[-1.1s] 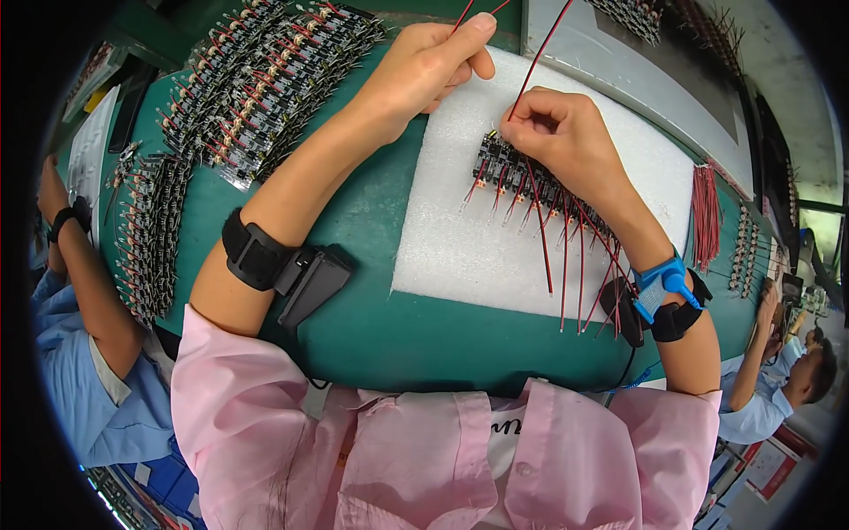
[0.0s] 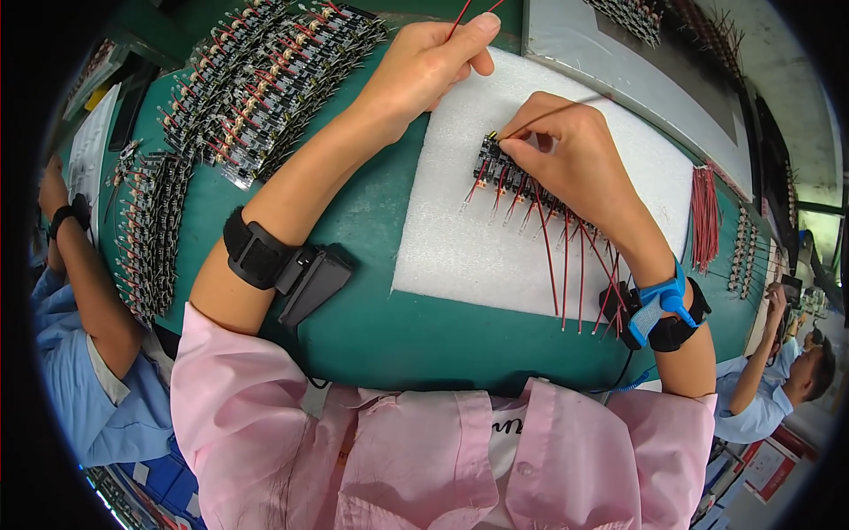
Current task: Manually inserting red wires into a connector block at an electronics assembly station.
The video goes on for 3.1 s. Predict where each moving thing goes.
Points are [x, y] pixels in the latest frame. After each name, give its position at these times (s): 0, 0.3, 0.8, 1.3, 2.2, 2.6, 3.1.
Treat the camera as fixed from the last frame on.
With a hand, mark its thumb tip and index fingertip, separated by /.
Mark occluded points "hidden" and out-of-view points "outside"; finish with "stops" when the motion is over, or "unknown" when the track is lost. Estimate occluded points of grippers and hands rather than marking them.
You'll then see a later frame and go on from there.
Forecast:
black circuit board strip with connectors: [541, 193] [541, 193] [541, 193] [553, 188] [602, 213] stops
single red wire: [557, 110] [500, 235] [476, 211] [453, 209] [495, 255] stops
pair of red wires: [464, 15] [472, 13] [496, 20] [456, 128] [479, 157] [476, 160] [484, 160]
left hand: [501, 24]/[483, 75] [505, 42]/[482, 74] [495, 62]/[459, 75] [450, 152]/[438, 164] [493, 185]/[488, 191] [490, 193]/[488, 197] [492, 193]/[493, 197]
right hand: [516, 144]/[514, 136] [522, 150]/[511, 143] [669, 199]/[662, 208] [617, 233]/[610, 235] [653, 261]/[646, 260] stops

